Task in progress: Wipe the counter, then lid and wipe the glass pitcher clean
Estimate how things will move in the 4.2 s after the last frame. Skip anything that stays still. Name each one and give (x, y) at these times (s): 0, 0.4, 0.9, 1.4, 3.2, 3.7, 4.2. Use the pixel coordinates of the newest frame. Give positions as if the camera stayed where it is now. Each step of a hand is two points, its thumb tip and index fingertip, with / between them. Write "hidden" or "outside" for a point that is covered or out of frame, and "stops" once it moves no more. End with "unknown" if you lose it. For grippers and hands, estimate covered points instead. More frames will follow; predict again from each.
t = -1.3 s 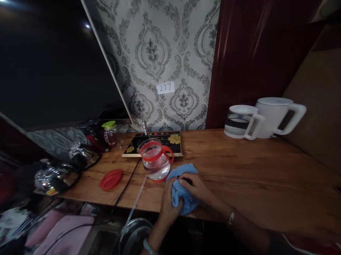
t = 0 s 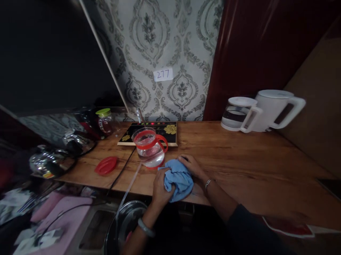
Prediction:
blue cloth: (178, 180) (166, 186) (125, 170) (131, 173) stops
glass pitcher with red handle: (150, 149) (150, 149) (150, 149) (150, 149) (162, 156) (168, 157) (168, 157)
red plastic lid: (107, 166) (107, 166) (107, 166) (107, 166) (110, 163) (112, 164) (100, 162)
left hand: (171, 184)/(171, 170) (156, 193)/(158, 179) (117, 176)/(112, 166) (121, 188)/(114, 167) (105, 161)/(102, 169) (111, 165)/(107, 162) (97, 161)/(98, 163)
right hand: (177, 158)/(177, 163) (179, 158)/(178, 164) (178, 159)/(179, 165) (178, 160)/(179, 165) (175, 152)/(176, 153) (192, 157)/(190, 154) (195, 161)/(194, 162)

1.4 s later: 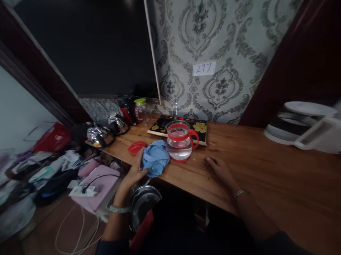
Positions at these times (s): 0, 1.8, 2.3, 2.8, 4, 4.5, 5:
glass pitcher with red handle: (180, 142) (191, 149) (198, 152) stops
red plastic lid: (136, 148) (139, 145) (140, 147) (132, 142) (199, 130) (199, 134) (200, 134)
left hand: (148, 168)/(144, 149) (136, 142)/(132, 148) (140, 147)/(137, 143) (131, 141)/(131, 142) (200, 127)/(195, 126) (200, 131)/(197, 129) (200, 132)/(198, 129)
right hand: (206, 157)/(205, 163) (209, 148)/(208, 149) (226, 157)/(222, 154) (227, 163)/(223, 163) (224, 163)/(220, 166) stops

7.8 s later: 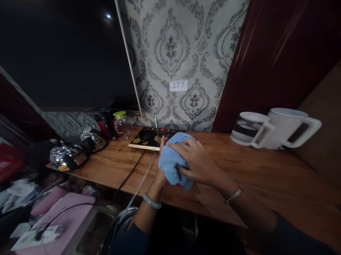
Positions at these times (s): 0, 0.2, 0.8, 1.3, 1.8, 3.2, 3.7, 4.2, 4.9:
blue cloth: (175, 161) (175, 159) (203, 161) (176, 134) (183, 142) (206, 166) (178, 167) (215, 157) (176, 142)
glass pitcher with red handle: (181, 164) (181, 165) (180, 166) (181, 168) (181, 167) (182, 166) (176, 176) (181, 167) (181, 168)
right hand: (178, 165)/(167, 146) (176, 164)/(167, 148) (207, 157)/(202, 150) (183, 134)/(175, 118) (185, 137)/(178, 140) (210, 155)/(199, 139) (174, 157)/(175, 153) (211, 137)/(208, 131) (180, 137)/(175, 140)

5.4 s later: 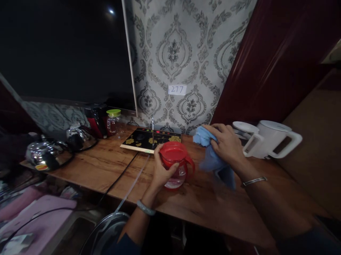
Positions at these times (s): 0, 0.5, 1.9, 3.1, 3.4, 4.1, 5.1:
blue cloth: (212, 152) (179, 144) (196, 156) (197, 182) (212, 179) (185, 173) (182, 157)
left hand: (178, 163)/(162, 145) (178, 163)/(163, 146) (178, 163)/(160, 144) (178, 163)/(164, 147) (178, 163)/(164, 147) (177, 164)/(163, 147) (178, 164)/(154, 143)
right hand: (211, 139)/(201, 127) (177, 143)/(170, 145) (187, 143)/(181, 145) (179, 155)/(180, 157) (204, 153)/(201, 154) (178, 157)/(176, 160) (168, 156)/(163, 158)

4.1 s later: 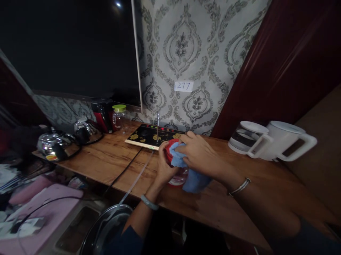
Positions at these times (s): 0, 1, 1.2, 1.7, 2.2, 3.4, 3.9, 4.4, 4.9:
blue cloth: (189, 170) (187, 154) (186, 160) (184, 158) (183, 152) (194, 158) (195, 163) (196, 177) (197, 215)
glass pitcher with red handle: (177, 175) (178, 174) (178, 173) (177, 173) (177, 177) (180, 169) (180, 169) (180, 169) (183, 167)
left hand: (181, 161)/(168, 144) (182, 161)/(159, 139) (183, 160)/(159, 138) (183, 161)/(160, 139) (181, 159)/(160, 139) (183, 161)/(169, 143) (184, 160)/(169, 143) (184, 162)/(170, 142) (176, 184)/(160, 157)
right hand: (183, 154)/(181, 156) (173, 152)/(168, 155) (180, 154)/(173, 159) (175, 143)/(169, 141) (175, 162)/(171, 167) (185, 139)/(180, 140) (194, 155)/(183, 147) (197, 180)/(189, 170) (196, 207)/(190, 191)

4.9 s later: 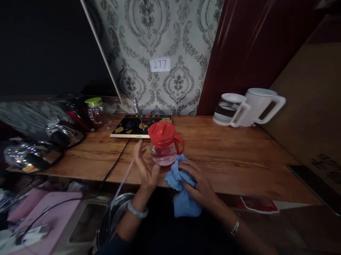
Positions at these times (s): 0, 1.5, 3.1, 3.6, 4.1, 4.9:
blue cloth: (183, 187) (159, 166) (158, 165) (168, 169) (161, 175) (213, 154)
glass pitcher with red handle: (165, 149) (165, 144) hidden (180, 150) (174, 151) (179, 149)
red plastic lid: (161, 131) (161, 131) hidden (174, 135) (172, 133) (175, 131)
left hand: (160, 166)/(141, 144) (160, 159)/(142, 152) (155, 148)/(152, 142) (173, 163)/(154, 152) (156, 154)/(150, 147) (171, 154)/(162, 135)
right hand: (183, 180)/(176, 168) (179, 148)/(177, 150) unknown

